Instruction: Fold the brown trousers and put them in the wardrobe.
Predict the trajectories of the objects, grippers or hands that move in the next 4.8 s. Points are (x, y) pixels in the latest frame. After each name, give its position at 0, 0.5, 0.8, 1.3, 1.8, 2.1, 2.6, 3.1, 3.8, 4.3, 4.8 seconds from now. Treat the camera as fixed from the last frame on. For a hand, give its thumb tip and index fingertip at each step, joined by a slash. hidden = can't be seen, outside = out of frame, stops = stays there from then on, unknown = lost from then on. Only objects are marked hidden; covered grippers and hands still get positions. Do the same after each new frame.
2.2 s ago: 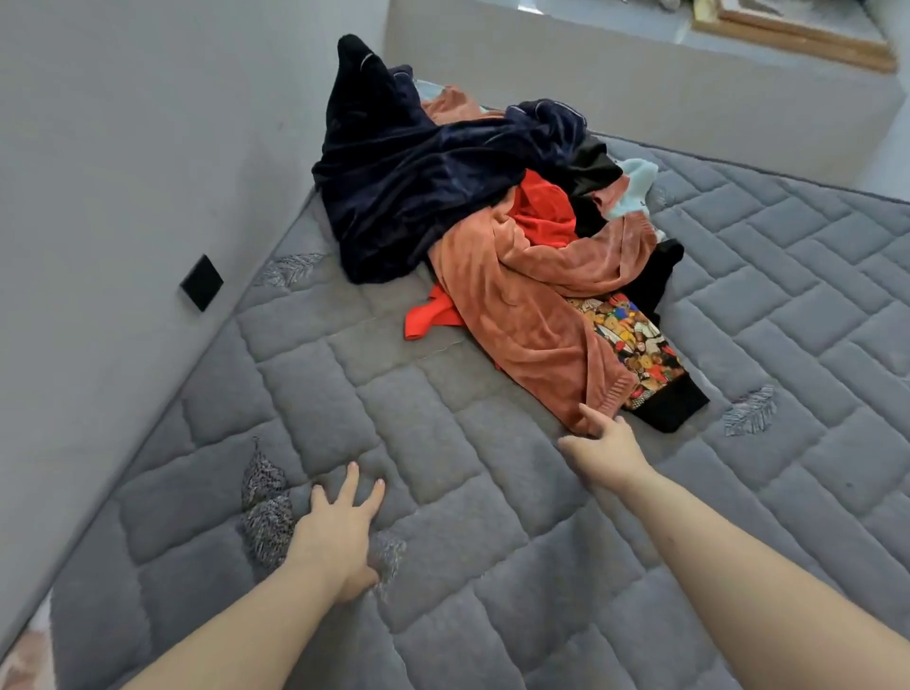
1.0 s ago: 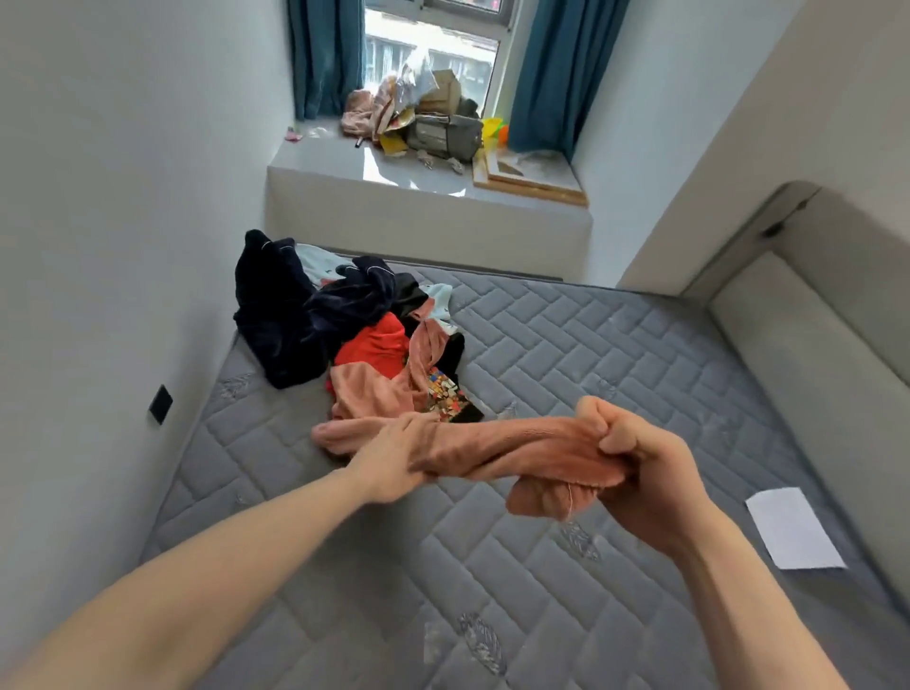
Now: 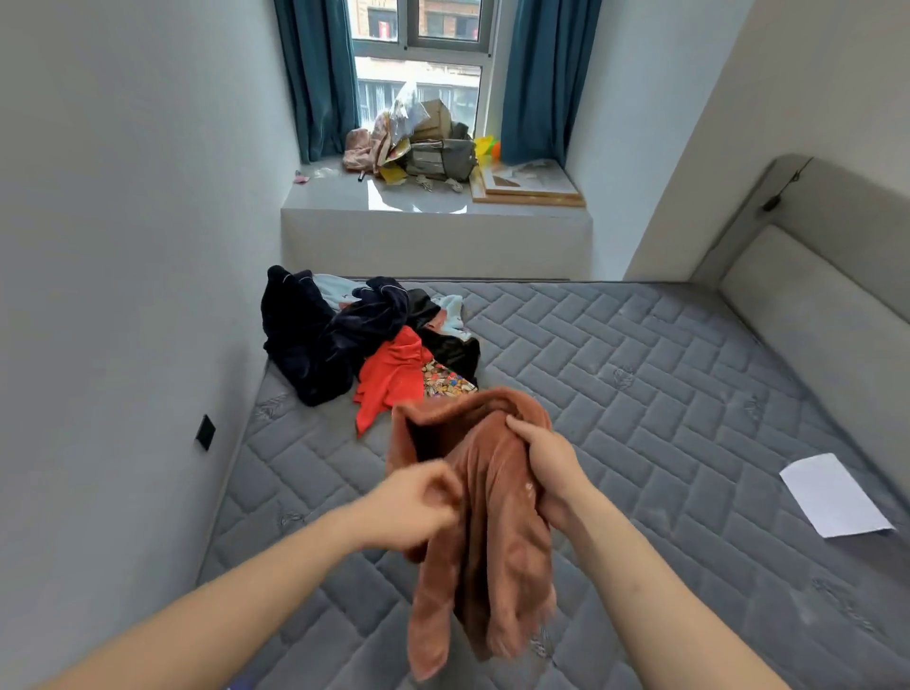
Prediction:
brown fleece trousers: (486, 519) (458, 495) (421, 531) (455, 543) (448, 520) (439, 536) (433, 518) (477, 113) (413, 463) (452, 593) (456, 601)
left hand: (449, 512)/(459, 493) (427, 525)/(437, 506) (477, 436)/(483, 435) (420, 598)/(413, 555) (392, 478)/(405, 468) (424, 471)/(458, 481) (347, 436)/(345, 440) outside (339, 513)/(315, 514) outside outside
right hand: (502, 424)/(496, 422) (506, 452)/(499, 451) (404, 537)/(430, 485) (472, 502)/(474, 499) (497, 545)/(560, 490) (461, 558)/(474, 451) (522, 488)/(534, 488) outside (523, 488)/(497, 483) (556, 680)/(528, 676) outside

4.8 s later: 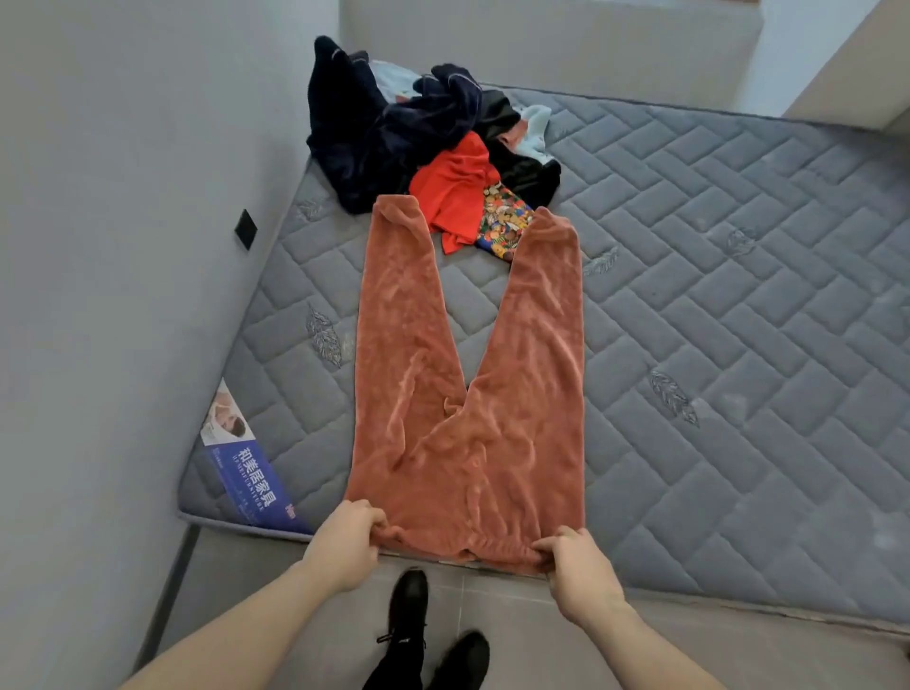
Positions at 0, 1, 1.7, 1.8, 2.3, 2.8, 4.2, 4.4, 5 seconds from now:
brown fleece trousers: (476, 427) (489, 412) (515, 398) (510, 390) (517, 373) (518, 336) (529, 326) (532, 304) (530, 325)
left hand: (370, 534)/(386, 534) (491, 540)/(505, 547) (468, 455)/(479, 439) (432, 423)/(435, 403) (430, 381)/(423, 357) (448, 335)/(424, 296) stops
right hand: (560, 560)/(527, 534) (567, 530)/(556, 515) (558, 471)/(556, 461) (528, 436)/(534, 428) (566, 398)/(560, 397) (514, 342)/(524, 319) (533, 275)/(525, 270) (561, 220)/(550, 218) (550, 310)/(565, 310)

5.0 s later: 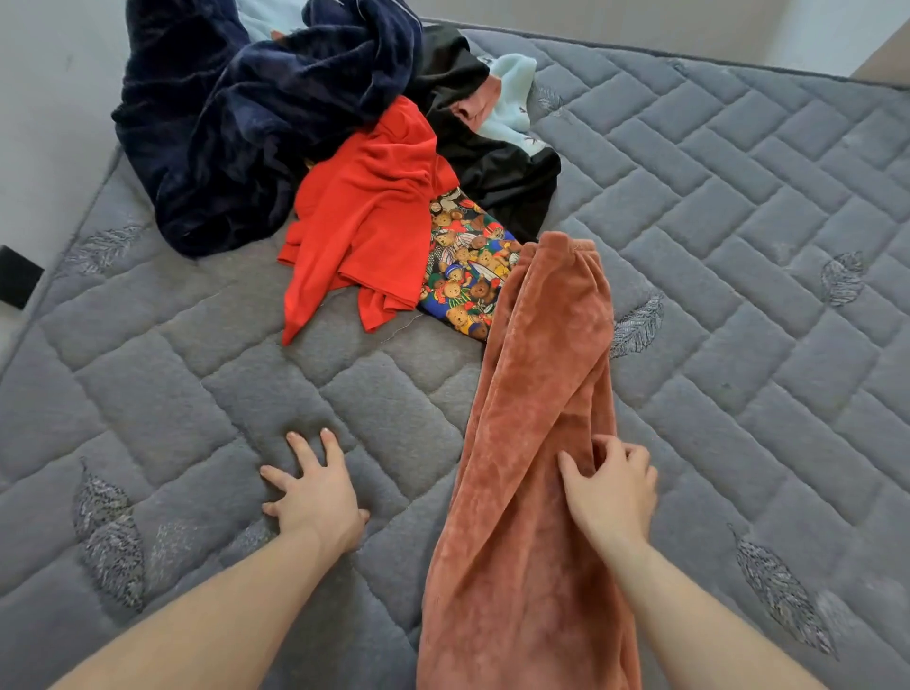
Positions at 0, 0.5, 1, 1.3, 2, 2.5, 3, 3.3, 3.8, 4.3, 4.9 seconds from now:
brown fleece trousers: (526, 477) (539, 506) (539, 585) (547, 658) outside (557, 687) outside outside outside outside (562, 656)
left hand: (371, 506)/(323, 427) (371, 508)/(326, 428) (389, 673)/(360, 613) outside outside outside outside outside unknown
right hand: (562, 452)/(588, 445) (613, 519)/(631, 528) outside outside outside outside outside outside unknown

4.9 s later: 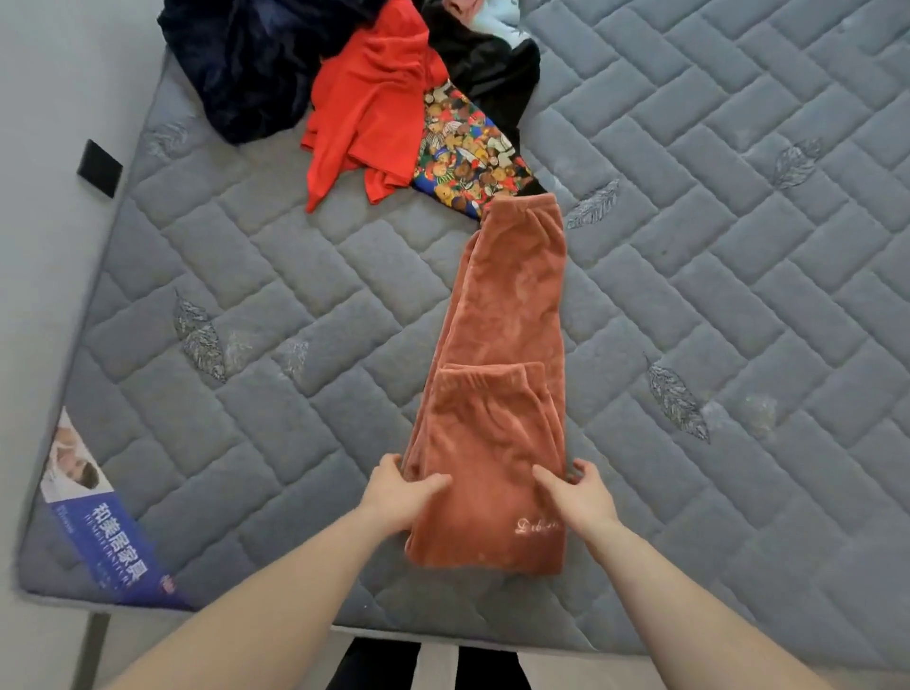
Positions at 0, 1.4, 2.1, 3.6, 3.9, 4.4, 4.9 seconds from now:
brown fleece trousers: (495, 405) (510, 421) (497, 387) (590, 479) (719, 614) hidden hidden
left hand: (449, 474)/(398, 455) (437, 373)/(443, 391) (469, 334)/(463, 280) (567, 451)/(549, 420) (686, 580)/(612, 486) unknown
right hand: (530, 465)/(572, 460) (607, 377)/(600, 394) (556, 423)/(590, 422) (662, 472)/(643, 460) (894, 660)/(818, 554) unknown

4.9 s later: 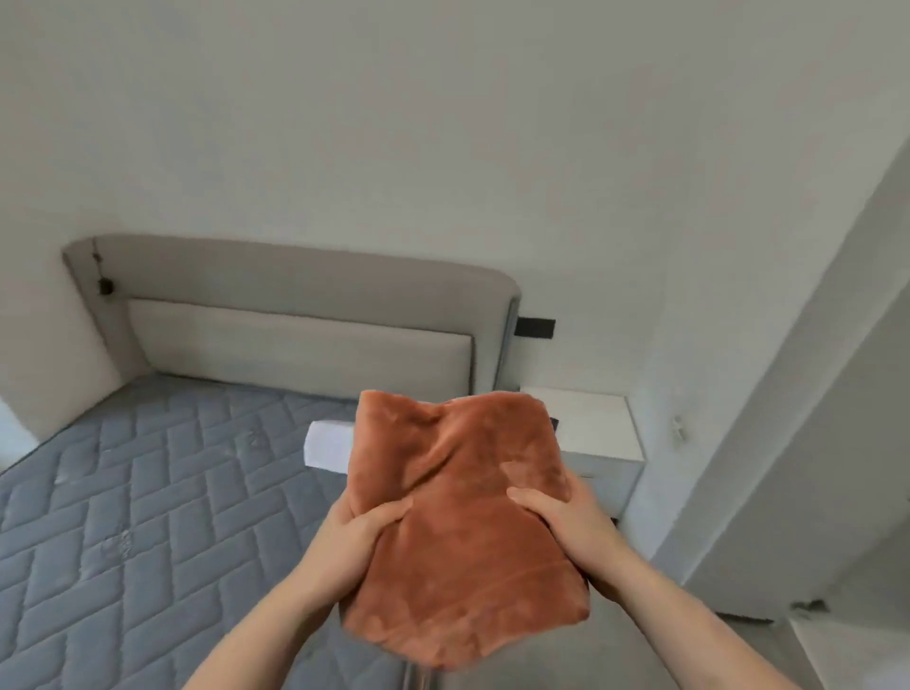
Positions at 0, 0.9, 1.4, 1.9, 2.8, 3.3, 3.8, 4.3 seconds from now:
brown fleece trousers: (462, 524) outside outside outside outside hidden hidden hidden
left hand: (430, 501)/(412, 477) outside outside outside outside outside outside outside
right hand: (513, 491)/(512, 463) outside outside outside outside unknown

